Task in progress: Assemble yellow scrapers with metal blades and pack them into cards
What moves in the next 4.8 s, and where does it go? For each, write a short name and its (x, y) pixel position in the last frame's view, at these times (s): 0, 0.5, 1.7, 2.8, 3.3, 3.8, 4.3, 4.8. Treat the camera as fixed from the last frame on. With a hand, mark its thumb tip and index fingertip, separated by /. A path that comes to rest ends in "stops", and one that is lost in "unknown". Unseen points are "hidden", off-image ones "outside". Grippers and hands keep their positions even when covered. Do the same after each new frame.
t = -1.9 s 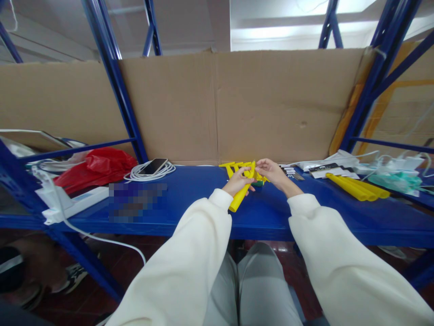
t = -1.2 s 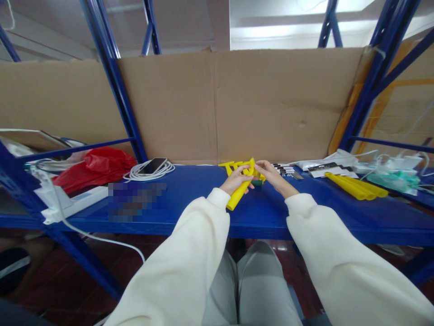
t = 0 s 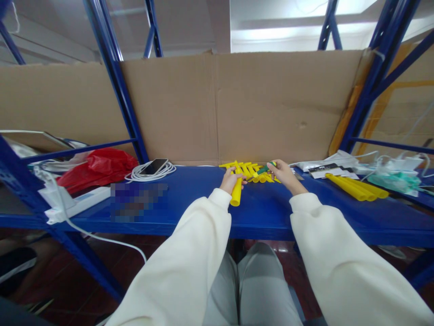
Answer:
right hand: (261, 161)/(270, 165) (272, 151)/(278, 160) (273, 150)/(277, 160) (275, 150)/(277, 159) (274, 152)/(279, 160) (274, 151)/(278, 160) (272, 154)/(276, 158) (272, 153)/(281, 161)

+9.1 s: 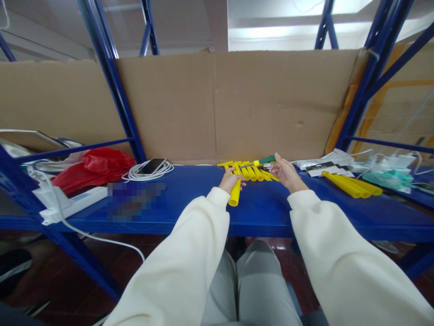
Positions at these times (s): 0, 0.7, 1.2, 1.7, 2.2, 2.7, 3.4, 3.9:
green and yellow screwdriver: (261, 161) (262, 160) (261, 161) (258, 172) (252, 179) (247, 181) stops
right hand: (271, 149)/(277, 161) (273, 148)/(277, 159) (271, 151)/(275, 160) (263, 162)/(265, 166) (256, 173)/(259, 175) (265, 173)/(265, 173) (272, 167)/(272, 160) (264, 165)/(264, 165)

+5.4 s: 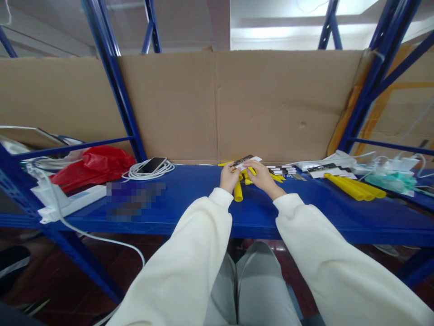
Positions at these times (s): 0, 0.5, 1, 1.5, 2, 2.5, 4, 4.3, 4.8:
yellow scraper: (237, 187) (237, 187) (238, 187) (237, 188) (237, 187) (238, 187) (230, 180) (228, 180) (220, 174)
left hand: (240, 168)/(235, 162) (238, 168)/(233, 164) (239, 169)/(234, 164) (240, 166)/(236, 167) (240, 167)/(236, 167) (235, 166)/(234, 166) (235, 172)/(231, 169) (229, 169)/(228, 168) (213, 167)/(209, 167)
right hand: (247, 169)/(240, 168) (245, 172)/(237, 170) (245, 173)/(238, 170) (244, 172)/(237, 169) (245, 171)/(238, 168) (255, 163)/(254, 161) (254, 160)/(261, 165) (254, 160)/(261, 165) (256, 157)/(264, 166)

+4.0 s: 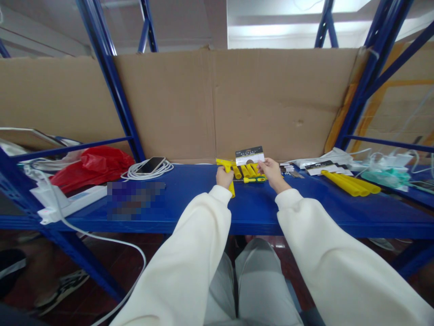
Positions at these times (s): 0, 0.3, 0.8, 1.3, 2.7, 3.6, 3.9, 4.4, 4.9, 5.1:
yellow scraper: (229, 178) (227, 178) (219, 173) (215, 173) (247, 180) (256, 185) (258, 188) (260, 190) (259, 185) (261, 185)
black and white packaging card: (250, 156) (249, 156) (248, 162) (246, 166) (239, 172) (241, 166) (243, 168) (245, 170) (251, 164) (251, 165)
left hand: (234, 170)/(230, 167) (228, 167)/(226, 166) (212, 166)/(208, 166) (207, 167)/(202, 167) (235, 163)/(240, 161) (239, 164)/(239, 166) (238, 165)/(240, 166) (242, 166)/(241, 166) (249, 169)/(241, 158) (253, 174)/(252, 167)
right hand: (253, 158)/(259, 163) (253, 158)/(259, 163) (254, 155)/(262, 164) (253, 156)/(261, 165) (245, 166)/(250, 169) (248, 164)/(251, 166) (249, 165)/(252, 165) (248, 168)/(251, 167) (257, 163)/(263, 160) (257, 163)/(262, 159)

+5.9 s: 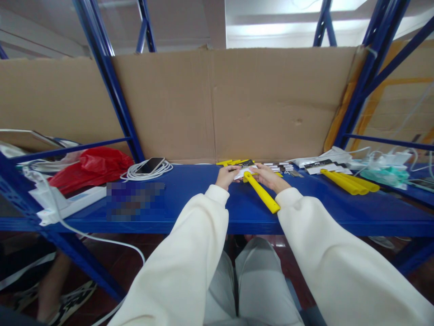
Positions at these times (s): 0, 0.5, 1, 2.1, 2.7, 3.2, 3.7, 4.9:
yellow scraper: (259, 189) (254, 184) (256, 186) (307, 165) (329, 175) (331, 177) stops
black and white packaging card: (245, 169) (239, 169) (238, 172) (289, 150) (312, 168) stops
yellow scraper: (225, 164) (225, 164) (225, 164) (225, 164) (225, 164) (225, 164) (228, 169) (214, 150)
left hand: (241, 170)/(242, 167) (233, 168)/(233, 164) (236, 169)/(233, 164) (235, 167)/(230, 162) (239, 171)/(235, 166) (235, 175)/(237, 171) (234, 177)/(234, 172) (221, 162)/(220, 158)
right hand: (246, 168)/(248, 165) (244, 170)/(248, 166) (242, 181)/(239, 175) (304, 165)/(294, 156) (335, 166)/(329, 170) unknown

